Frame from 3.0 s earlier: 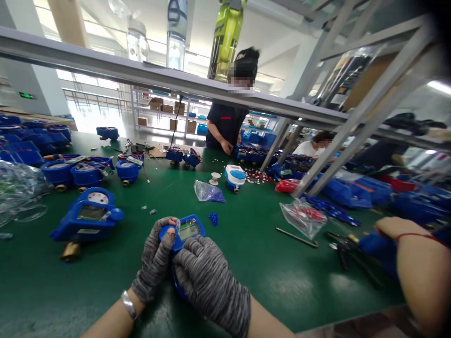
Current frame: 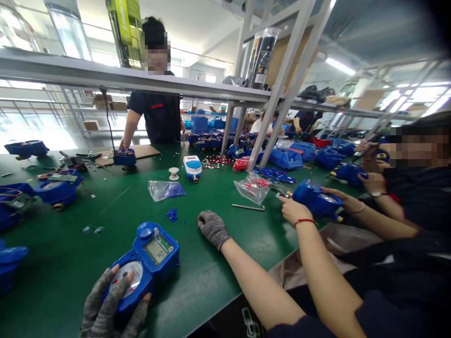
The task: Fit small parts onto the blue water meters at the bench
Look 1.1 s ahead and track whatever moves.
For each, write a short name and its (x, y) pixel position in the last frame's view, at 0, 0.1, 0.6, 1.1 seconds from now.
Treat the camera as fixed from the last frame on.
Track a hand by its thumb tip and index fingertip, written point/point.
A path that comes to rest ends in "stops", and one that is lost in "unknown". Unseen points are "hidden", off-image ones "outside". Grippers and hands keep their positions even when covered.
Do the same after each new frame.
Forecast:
right hand: (199, 220)/(200, 220) (200, 219)/(200, 220) (181, 264)/(179, 261) (174, 263)/(176, 254)

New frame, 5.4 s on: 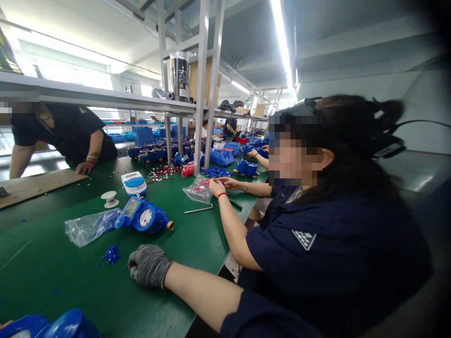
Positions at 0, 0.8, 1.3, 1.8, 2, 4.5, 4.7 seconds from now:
blue water meter: (142, 216) (142, 216) (142, 216) (142, 216) (142, 216) (138, 265) outside
right hand: (130, 272)/(131, 267) (130, 270)/(131, 268) (104, 324)/(100, 330) outside (93, 336)/(89, 334) (171, 225)/(167, 218) (151, 240)/(144, 242)

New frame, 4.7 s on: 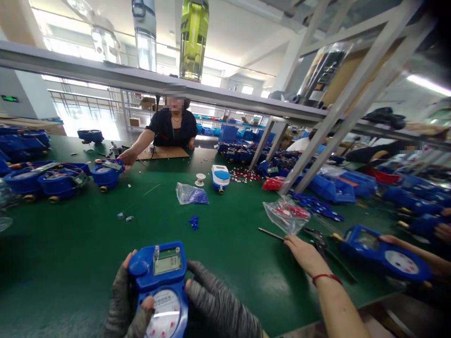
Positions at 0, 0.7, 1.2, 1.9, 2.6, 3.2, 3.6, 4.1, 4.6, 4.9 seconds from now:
blue water meter: (162, 289) (144, 283) (153, 273) stops
left hand: (155, 296)/(134, 254) (123, 281)/(110, 263) (138, 274)/(123, 252) (137, 276)/(123, 253) (139, 275)/(123, 253) (138, 274)/(124, 253) (140, 273)/(124, 252) (140, 273)/(124, 252) (140, 277)/(125, 253) (145, 282)/(125, 252)
right hand: (236, 238)/(229, 235) (183, 227)/(185, 225) (184, 238)/(184, 238) (176, 261)/(174, 263) (168, 283)/(164, 273) (201, 219)/(198, 216) (204, 219)/(204, 220) (207, 225)/(205, 225) stops

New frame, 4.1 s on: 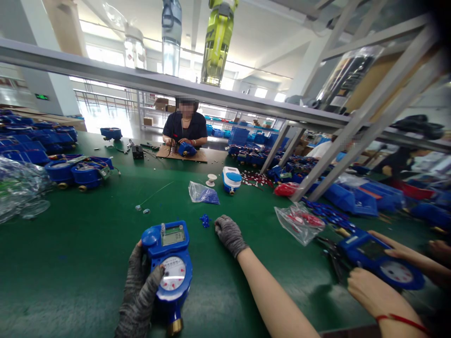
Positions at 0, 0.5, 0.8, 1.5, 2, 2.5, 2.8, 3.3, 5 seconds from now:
blue water meter: (170, 261) (170, 262) (170, 262) (169, 261) (162, 267) (165, 265) (170, 262) (186, 259) (185, 262)
left hand: (162, 258)/(146, 240) (161, 262)/(146, 240) (165, 267)/(145, 240) (162, 271)/(144, 241) (163, 271)/(144, 240) (168, 271)/(143, 243) (168, 270)/(150, 237) (183, 284)/(171, 244) (186, 285)/(174, 249)
right hand: (217, 224)/(215, 225) (217, 225)/(216, 226) (218, 226)/(216, 226) (183, 237)/(182, 237) (154, 261)/(153, 263) (157, 279)/(159, 274) (167, 274)/(161, 268) (214, 222)/(213, 218) unknown

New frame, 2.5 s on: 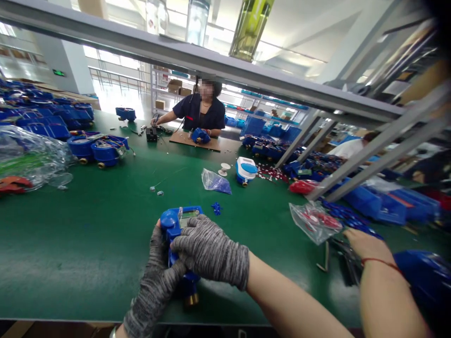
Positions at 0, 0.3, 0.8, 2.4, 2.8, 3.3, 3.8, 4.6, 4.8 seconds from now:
blue water meter: (182, 246) (187, 245) (202, 244) (200, 246) (181, 240) (184, 241) (184, 234) (190, 239) (189, 239)
left hand: (185, 252)/(160, 223) (187, 252)/(167, 219) (198, 266)/(187, 227) (200, 267)/(190, 233) (173, 252)/(171, 227) (170, 242)/(171, 229) (171, 222)/(171, 210) (181, 213)/(186, 205) (180, 213)/(186, 205)
right hand: (175, 258)/(176, 254) (185, 255)/(179, 249) (226, 211)/(225, 208) unknown

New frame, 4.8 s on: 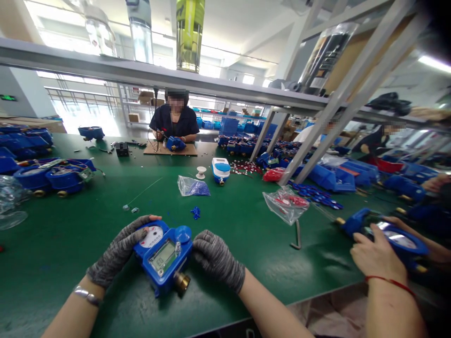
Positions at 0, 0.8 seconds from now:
right hand: (194, 253)/(189, 253) (187, 248)/(183, 239)

